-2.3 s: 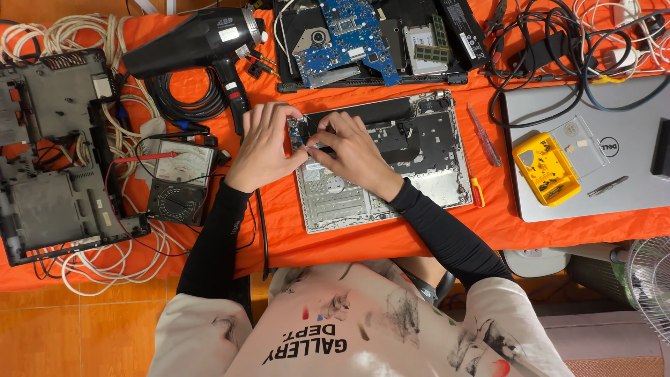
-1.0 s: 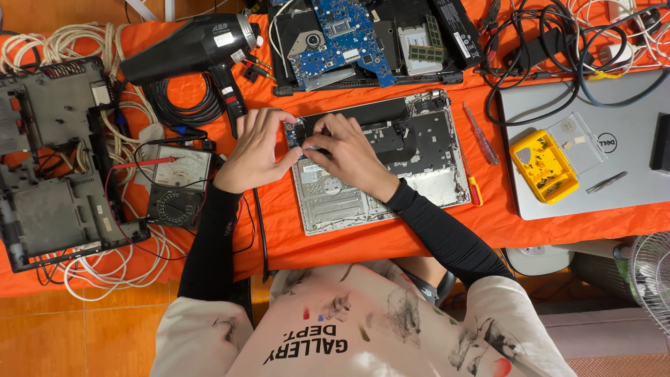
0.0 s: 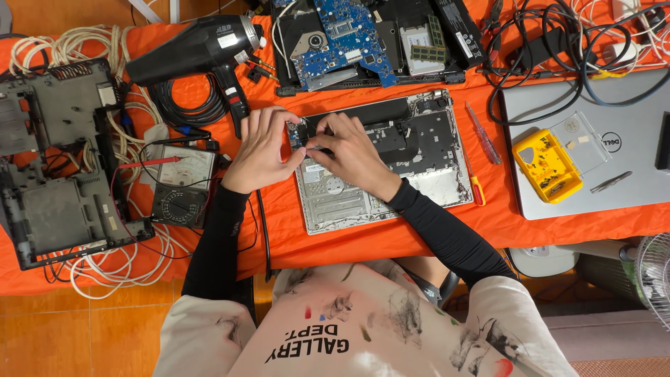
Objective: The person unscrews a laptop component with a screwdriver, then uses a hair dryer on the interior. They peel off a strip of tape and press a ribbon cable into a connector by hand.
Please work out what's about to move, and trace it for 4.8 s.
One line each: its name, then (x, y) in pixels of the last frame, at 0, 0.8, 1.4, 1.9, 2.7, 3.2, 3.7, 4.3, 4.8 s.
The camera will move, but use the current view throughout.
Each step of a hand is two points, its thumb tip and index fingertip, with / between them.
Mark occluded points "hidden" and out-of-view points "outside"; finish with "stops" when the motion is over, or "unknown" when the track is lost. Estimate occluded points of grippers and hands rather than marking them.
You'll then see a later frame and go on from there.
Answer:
white ribbon cable: (315, 150) (328, 141) stops
left hand: (301, 152)/(296, 121) (301, 155)/(295, 127) (303, 125)/(295, 106) (302, 121)/(301, 101) (298, 119)/(286, 96) (305, 128)/(292, 104) (297, 120)/(283, 107) (299, 130)/(285, 106) (300, 138)/(288, 107)
right hand: (309, 157)/(310, 146) (355, 142)/(353, 127) (412, 101)/(407, 95) (422, 91)/(413, 88) (430, 92)/(417, 91) (435, 88)/(423, 87) stops

